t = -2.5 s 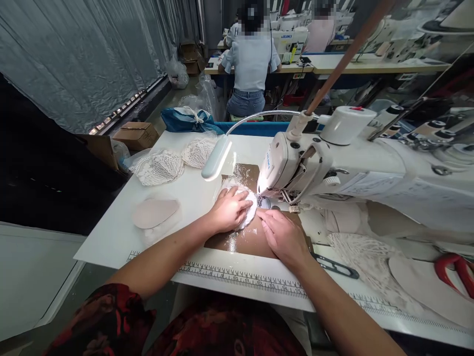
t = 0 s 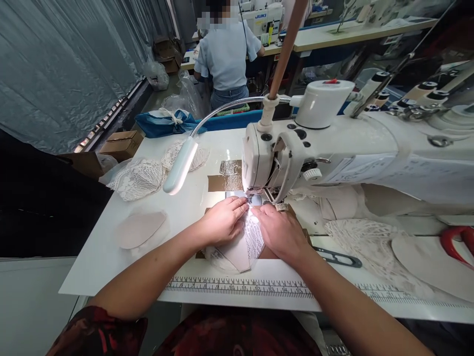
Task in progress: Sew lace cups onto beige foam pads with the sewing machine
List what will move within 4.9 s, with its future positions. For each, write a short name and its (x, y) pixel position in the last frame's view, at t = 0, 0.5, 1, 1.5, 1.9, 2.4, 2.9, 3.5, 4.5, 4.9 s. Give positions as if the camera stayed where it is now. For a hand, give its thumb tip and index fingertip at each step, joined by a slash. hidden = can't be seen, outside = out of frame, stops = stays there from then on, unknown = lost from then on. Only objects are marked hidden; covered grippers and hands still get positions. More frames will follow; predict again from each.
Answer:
beige foam cup with white lace: (237, 242) (229, 224) (227, 228) (228, 223) (227, 223) (226, 222) (227, 224) (224, 202) (223, 194) (226, 232)
left hand: (243, 222)/(251, 206) (244, 228)/(243, 224) (237, 221)/(236, 225) (240, 239)/(252, 235) (238, 238)/(251, 233) (239, 235)/(252, 226) (238, 234)/(249, 223) (234, 212)/(247, 202) (235, 204)/(248, 200) (236, 214)/(240, 210)
right hand: (265, 218)/(256, 219) (267, 219)/(256, 213) (260, 232)/(246, 229) (271, 249)/(252, 238) (272, 248)/(252, 238) (271, 241)/(254, 236) (273, 242)/(258, 241) (264, 221)/(253, 220) (265, 217)/(249, 207) (264, 217)/(248, 208)

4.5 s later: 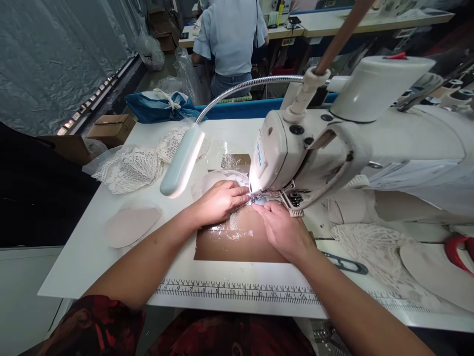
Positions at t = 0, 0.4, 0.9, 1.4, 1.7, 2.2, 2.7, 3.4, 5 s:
beige foam cup with white lace: (224, 190) (227, 232) (226, 232) (224, 224) (214, 213) (196, 214) stops
left hand: (238, 203)/(251, 198) (239, 215)/(243, 209) (237, 216)/(239, 207) (228, 214)/(239, 202) (210, 209)/(231, 199) (194, 263)/(224, 267) (172, 323)/(196, 298) (216, 302)/(217, 293) unknown
right hand: (269, 218)/(252, 206) (268, 218)/(251, 207) (267, 223)/(250, 216) (258, 228)/(246, 222) (254, 229)/(245, 223) (254, 226)/(246, 223) (252, 228)/(245, 224) (264, 264)/(255, 249) (288, 294)/(275, 279)

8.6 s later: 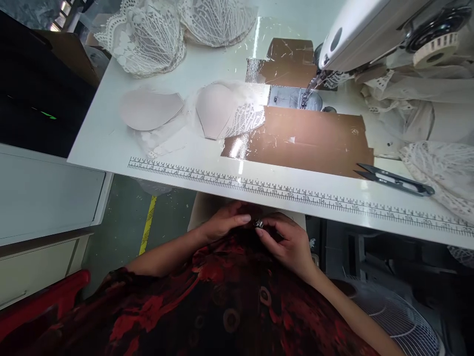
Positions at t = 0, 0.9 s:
left hand: (253, 220)/(260, 209) (263, 223)/(264, 222)

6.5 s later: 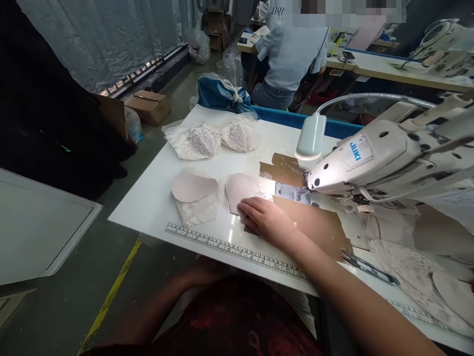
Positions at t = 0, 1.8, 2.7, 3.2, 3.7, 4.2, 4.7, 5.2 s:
beige foam cup with white lace: (245, 192) hidden (245, 134) (243, 117) hidden hidden hidden hidden
beige foam cup with white lace: (195, 193) (195, 193) (195, 193) (195, 193) (195, 193) (224, 207) (301, 267) (308, 290)
left hand: (234, 271)/(239, 261) (254, 199)/(253, 179) (263, 133)/(257, 138) (247, 93)/(246, 97) unknown
right hand: (247, 215)/(241, 211) (332, 242)/(325, 229) (271, 218)/(270, 225) (272, 217)/(272, 225) (272, 218)/(267, 224) (274, 226)/(265, 219) (316, 264)/(302, 226) (316, 283)/(305, 246)

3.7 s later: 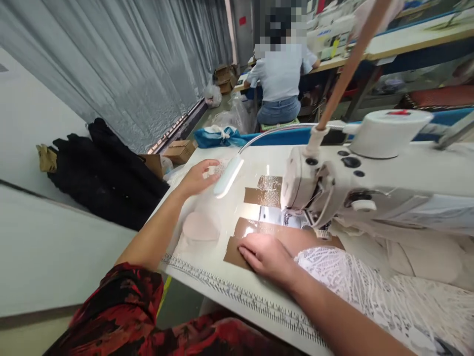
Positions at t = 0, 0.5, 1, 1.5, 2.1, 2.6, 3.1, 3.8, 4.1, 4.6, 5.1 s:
beige foam cup with white lace: (200, 230) (205, 239) (257, 302) (258, 331) (266, 323) (271, 315) (266, 269) (263, 233) (264, 227) (262, 222) (263, 217)
right hand: (242, 249)/(241, 255) (238, 258)/(235, 250) (256, 301)/(259, 257) (259, 325)/(256, 281) (270, 299)/(269, 296) (275, 282)/(279, 291) (305, 250)/(296, 249) (301, 249)/(284, 239) (304, 247)/(286, 236) (306, 252)/(284, 233) (310, 257)/(303, 243)

